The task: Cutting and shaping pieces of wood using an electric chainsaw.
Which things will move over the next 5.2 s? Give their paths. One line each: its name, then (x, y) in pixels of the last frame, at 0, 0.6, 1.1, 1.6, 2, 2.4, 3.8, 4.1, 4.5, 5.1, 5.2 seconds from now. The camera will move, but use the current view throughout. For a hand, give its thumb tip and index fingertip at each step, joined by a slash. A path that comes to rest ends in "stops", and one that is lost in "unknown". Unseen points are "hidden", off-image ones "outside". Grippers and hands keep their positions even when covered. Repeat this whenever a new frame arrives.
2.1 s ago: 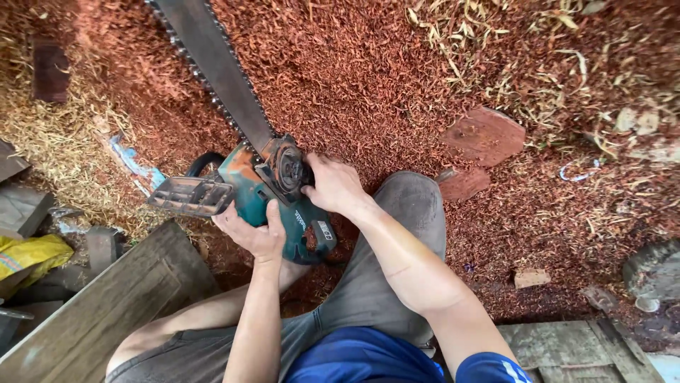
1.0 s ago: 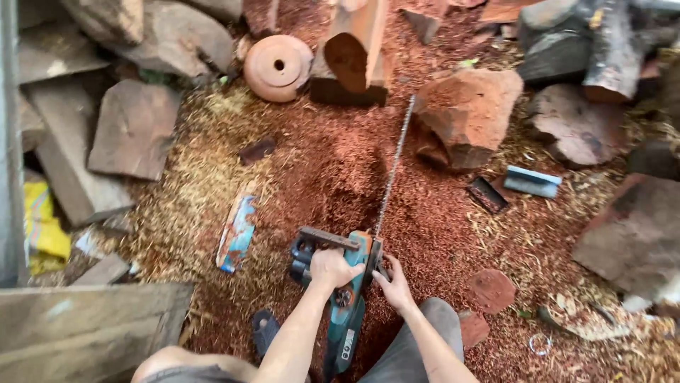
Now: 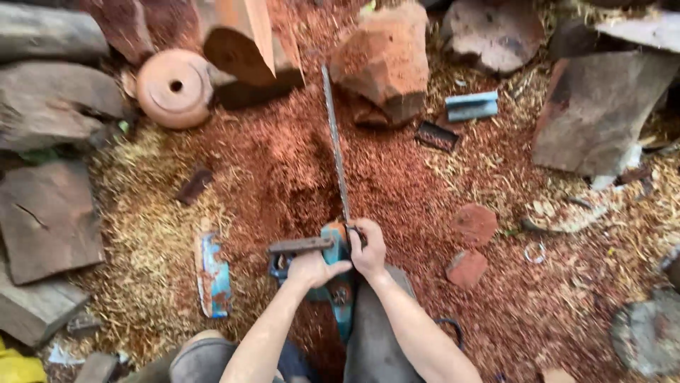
teal electric chainsaw: (336, 261) (332, 261) (330, 250) (327, 240) (326, 235) (328, 239) (328, 247) (322, 234) (317, 250) (179, 130) (140, 90)
left hand: (348, 267)/(325, 244) (342, 271)/(321, 249) (339, 269)/(327, 243) (337, 259)/(323, 232) (337, 262)/(333, 229) (336, 258)/(324, 229) (331, 252)/(310, 249) (331, 245)/(312, 233) (326, 246)/(308, 247) (47, 84)/(91, 102) outside/(48, 48)
right hand: (350, 232)/(357, 222) (344, 198)/(345, 203) (346, 198)/(348, 201) (340, 187)/(344, 198) (343, 179)/(347, 189) (341, 178)/(346, 188) (339, 233)/(348, 241) (349, 272)/(358, 273) (331, 335)/(350, 325) (229, 297)/(250, 281) (205, 262)/(227, 247)

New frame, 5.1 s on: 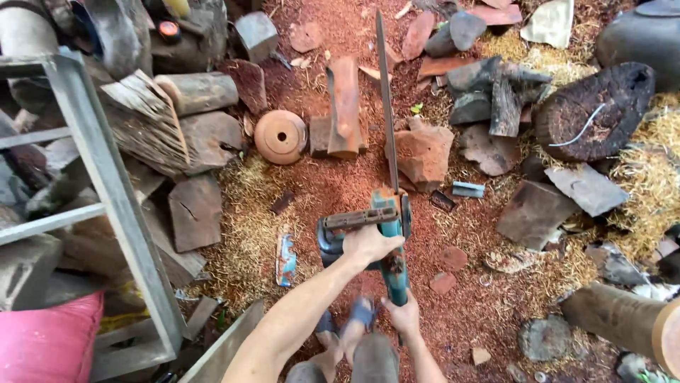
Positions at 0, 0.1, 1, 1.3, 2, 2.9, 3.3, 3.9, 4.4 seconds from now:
teal electric chainsaw: (388, 229) (382, 214) (356, 111) (357, 102) (389, 143) (366, 160) (344, 148) (338, 144) (325, 140)
oil squeeze bottle with nozzle: (176, 6) (176, 6) (176, 6) (176, 6) hidden outside outside (306, 10) (286, 3)
left hand: (402, 242)/(381, 228) (399, 224)/(377, 211) (362, 81)/(344, 91) (351, 76)/(337, 76) (175, 7)/(155, 11) outside outside outside/(303, 3) outside
right hand: (383, 299)/(391, 293) (381, 283)/(388, 277) (355, 178)/(360, 174) (357, 181)/(361, 174) (367, 189)/(373, 174) (357, 198)/(360, 197) (338, 184)/(344, 182) (331, 179)/(337, 177) (320, 173)/(329, 172)

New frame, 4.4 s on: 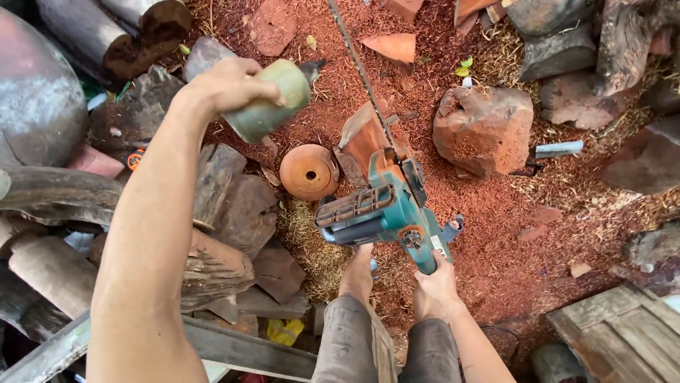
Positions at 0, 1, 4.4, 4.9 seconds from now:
teal electric chainsaw: (395, 202) (388, 200) (409, 187) (409, 179)
oil squeeze bottle with nozzle: (268, 101) (302, 170) hidden hidden
left hand: (276, 103)/(264, 82) (285, 199)/(311, 126) unknown
right hand: (417, 270)/(423, 254) (415, 268)/(427, 247) (428, 258)/(426, 246) (429, 255)/(428, 246)

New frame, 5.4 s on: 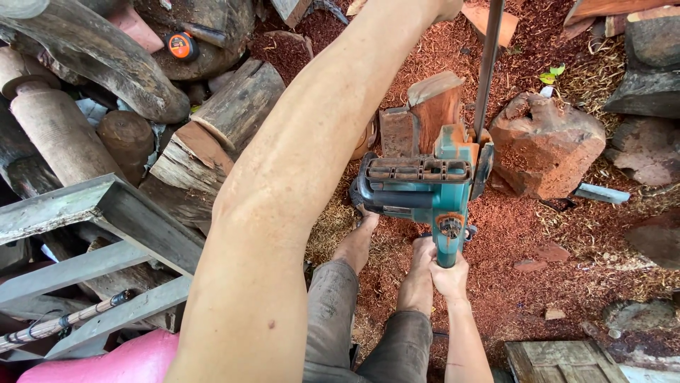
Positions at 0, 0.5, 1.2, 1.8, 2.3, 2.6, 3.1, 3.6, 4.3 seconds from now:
teal electric chainsaw: (448, 181) (440, 179) (388, 157) (392, 155) stops
oil squeeze bottle with nozzle: hidden hidden outside (533, 8) (541, 7) (532, 6) (528, 7) (531, 10) (530, 17)
right hand: (433, 260)/(435, 252) (426, 252)/(430, 242) (414, 251)/(431, 235) (412, 245)/(425, 240) (412, 244)/(426, 239) (416, 247)/(431, 236) (416, 247)/(428, 239) stops

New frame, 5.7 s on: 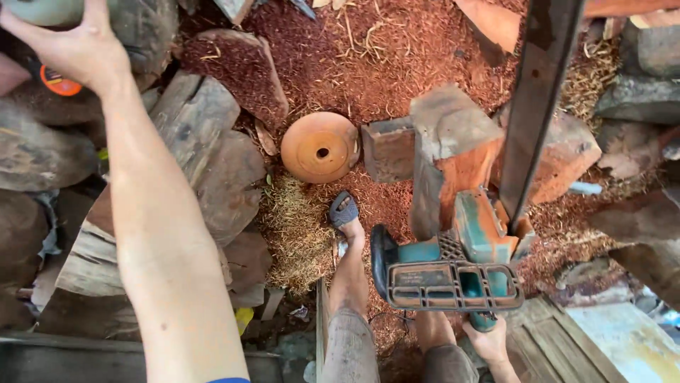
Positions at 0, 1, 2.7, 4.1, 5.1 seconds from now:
teal electric chainsaw: (478, 255) (448, 288) outside outside outside
oil squeeze bottle with nozzle: (48, 11) (297, 237) hidden hidden hidden
black power cord: (525, 359) (525, 359) (525, 359) (596, 316) (611, 365)
left hand: (95, 1)/outside (467, 300)/(421, 284) outside outside outside
right hand: (465, 320)/(467, 314) (447, 330)/(457, 310) outside outside outside

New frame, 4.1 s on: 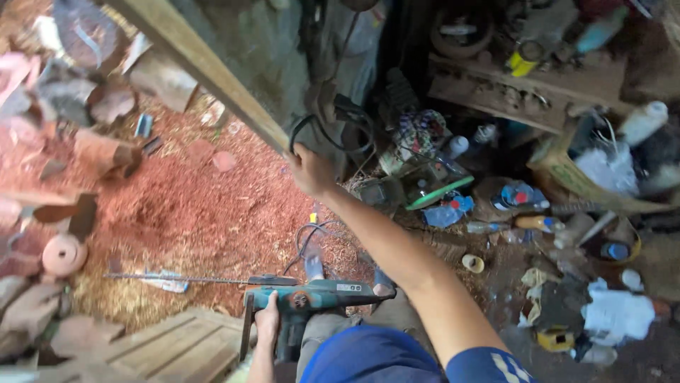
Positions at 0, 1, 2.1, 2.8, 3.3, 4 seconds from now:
teal electric chainsaw: (287, 298) (296, 321) (286, 338) (316, 317) (335, 290) (330, 284)
black power cord: (329, 133) (385, 105) (287, 215) stops
rough dark wood block: hidden hidden (356, 153) (356, 153) (356, 153) (372, 168)
left hand: (274, 290)/(275, 307) (279, 313)/(288, 330) (304, 361)/(291, 339) (329, 328)/(317, 327) (340, 301)/(327, 306) (332, 293)/(317, 294)
right hand: (287, 154)/(292, 159) (383, 91)/(394, 86) (447, 237)/(450, 236) (457, 262)/(467, 258) (416, 204)/(428, 183) (424, 201)/(446, 186)

